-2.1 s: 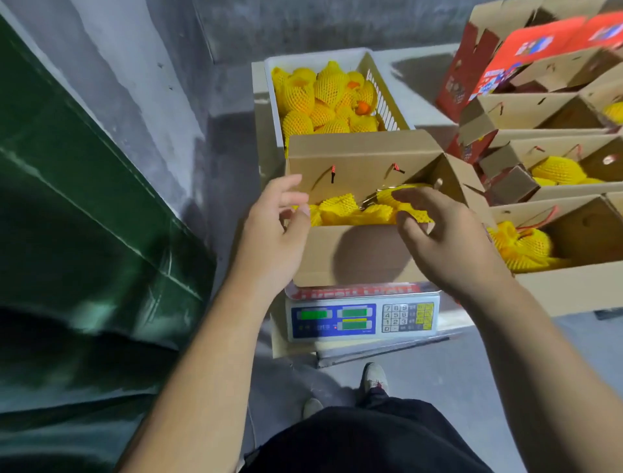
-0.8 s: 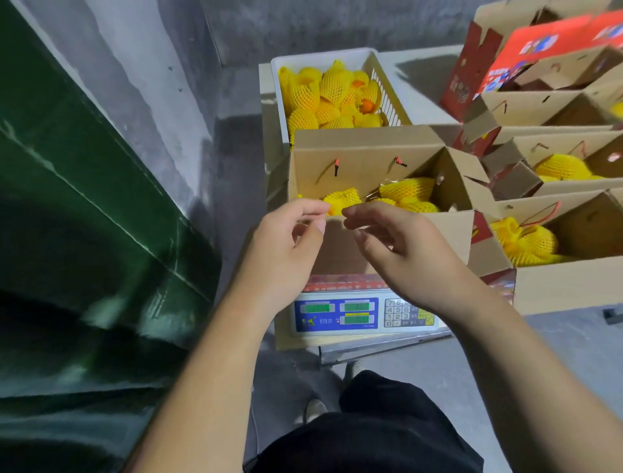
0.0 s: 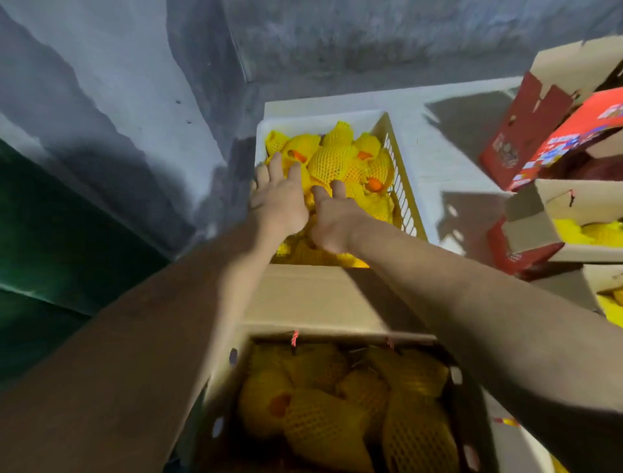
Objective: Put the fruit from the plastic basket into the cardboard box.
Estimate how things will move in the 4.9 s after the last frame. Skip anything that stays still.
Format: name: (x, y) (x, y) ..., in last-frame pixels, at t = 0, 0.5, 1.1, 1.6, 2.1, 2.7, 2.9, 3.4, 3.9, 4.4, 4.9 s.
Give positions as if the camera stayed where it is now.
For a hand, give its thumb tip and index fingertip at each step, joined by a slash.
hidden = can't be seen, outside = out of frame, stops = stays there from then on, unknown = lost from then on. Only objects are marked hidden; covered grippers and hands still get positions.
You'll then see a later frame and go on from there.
orange fruit in yellow foam net: hidden (296, 200) (305, 170) (275, 273) (315, 361) stops
orange fruit in yellow foam net: hidden (339, 177) (349, 163) (368, 299) (418, 410) outside (301, 472) (368, 347) (380, 364) stops
left hand: (294, 201)/(295, 162) (300, 197)/(294, 173) (321, 179)/(307, 141) (300, 359)/(276, 304) outside/(227, 449) outside outside outside outside outside (292, 384)/(315, 367)
right hand: (320, 230)/(317, 196) (348, 194)/(332, 145) (343, 179)/(360, 140) (337, 351)/(330, 307) outside outside outside outside/(375, 372) outside outside (306, 401)/(279, 340)

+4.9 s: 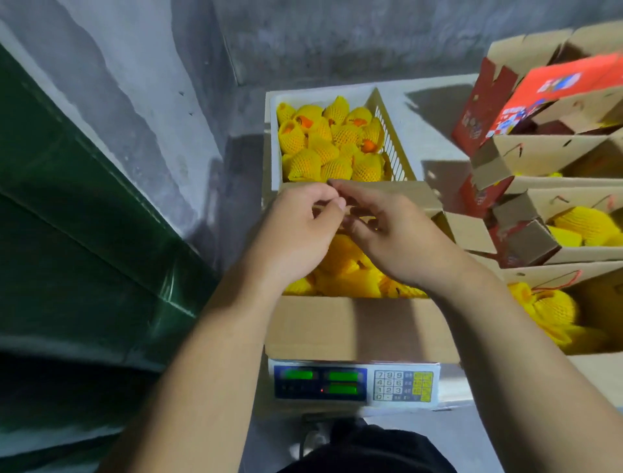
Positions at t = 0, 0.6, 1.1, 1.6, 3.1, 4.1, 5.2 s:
orange fruit in yellow foam net: hidden hidden (310, 184) (332, 153) hidden (359, 270) (359, 270)
orange fruit in yellow foam net: hidden hidden hidden (367, 159) (287, 295) (413, 260) (423, 249)
left hand: (340, 194)/(350, 196) (320, 184)/(314, 148) (325, 186)/(310, 159) (355, 159)/(329, 127) (262, 332)/(257, 272) (266, 323)/(277, 289) (262, 325)/(272, 298)
right hand: (345, 219)/(326, 182) (343, 191)/(331, 165) (350, 184)/(337, 157) (343, 185)/(358, 158) (244, 322)/(272, 302) (383, 271)/(410, 224) (416, 265)/(450, 212)

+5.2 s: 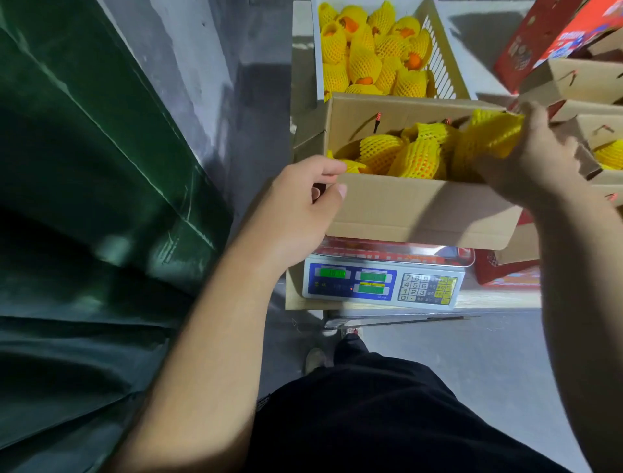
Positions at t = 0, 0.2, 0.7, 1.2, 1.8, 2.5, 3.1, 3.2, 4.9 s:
orange fruit in yellow foam net: (487, 141) (478, 147) (453, 104) (435, 48) (379, 89) hidden hidden hidden hidden
orange fruit in yellow foam net: hidden hidden hidden hidden (382, 26) (366, 38) (364, 61) (367, 54) (379, 100)
left hand: (341, 183)/(348, 163) (339, 188)/(347, 168) (402, 126)/(390, 94) (429, 63)/(437, 15) (400, 73)/(389, 68) (384, 59)/(351, 17) (383, 63)/(362, 43) (386, 56)/(366, 34) (395, 114)/(378, 70)
right hand: (478, 156)/(523, 102) (480, 168)/(501, 124) (459, 88)/(459, 77) (437, 23)/(428, 13) (383, 101)/(380, 90) (360, 21)/(354, 38) (417, 63)/(409, 37) (418, 60)/(409, 36) unknown

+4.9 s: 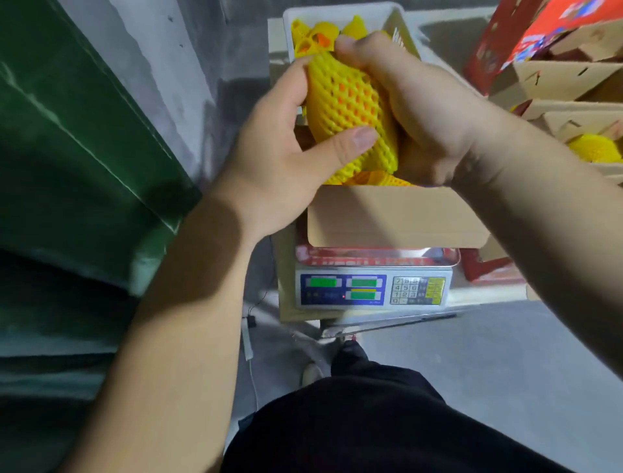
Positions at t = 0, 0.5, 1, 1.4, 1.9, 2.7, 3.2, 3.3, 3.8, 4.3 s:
orange fruit in yellow foam net: (349, 117) (365, 143) (379, 116) (387, 102) (340, 117) (340, 146) stops
orange fruit in yellow foam net: hidden hidden hidden hidden hidden (395, 43) (419, 24) (410, 43) (367, 173) (367, 173)
left hand: (363, 131)/(344, 90) (345, 133)/(359, 135) (336, 112)/(311, 89) (363, 160)/(341, 114) (378, 113)/(347, 96) (371, 56)/(344, 21) (365, 69)/(383, 32) (360, 85)/(378, 53) (342, 177)/(347, 162) (339, 194)/(351, 194)

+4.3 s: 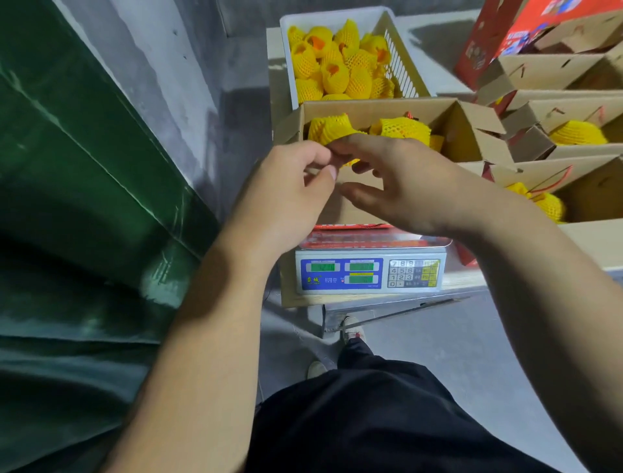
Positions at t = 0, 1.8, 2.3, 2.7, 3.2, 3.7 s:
orange fruit in yellow foam net: (326, 129) (343, 119) (415, 81) (387, 66) (385, 89) hidden
orange fruit in yellow foam net: (346, 137) (368, 140) (379, 62) (372, 35) (363, 78) hidden
left hand: (329, 164)/(341, 164) (339, 124)/(332, 120) (381, 109)/(359, 62) (386, 46)/(355, 33) (365, 121)/(351, 86) (358, 114)/(355, 88)
right hand: (342, 185)/(328, 151) (394, 156)/(356, 110) (428, 60)/(420, 34) (389, 56)/(395, 41) (392, 128)/(380, 123) (382, 105)/(379, 84)

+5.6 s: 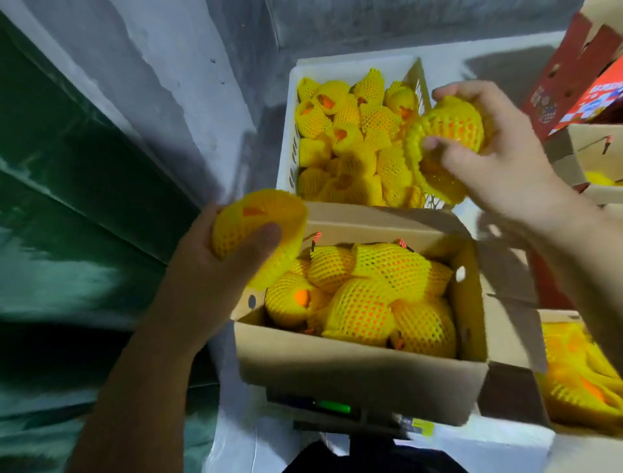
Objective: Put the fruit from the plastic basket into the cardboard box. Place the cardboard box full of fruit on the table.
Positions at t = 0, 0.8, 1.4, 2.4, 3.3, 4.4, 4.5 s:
open cardboard fruit box: (360, 312) (360, 312) (360, 312) (360, 312) (366, 305) outside outside
orange fruit in yellow foam net: (261, 234) (216, 347) (241, 345) (275, 334) (343, 253) stops
orange fruit in yellow foam net: (446, 146) hidden hidden (286, 305) stops
left hand: (276, 227)/(262, 218) (199, 388)/(213, 362) (184, 406)/(202, 340) (221, 347)/(243, 324) (274, 288)/(266, 234) outside/(528, 453) outside
right hand: (426, 143)/(436, 103) (202, 419)/(220, 323) (207, 405)/(233, 307) (220, 373)/(235, 318) (380, 284)/(414, 222) unknown

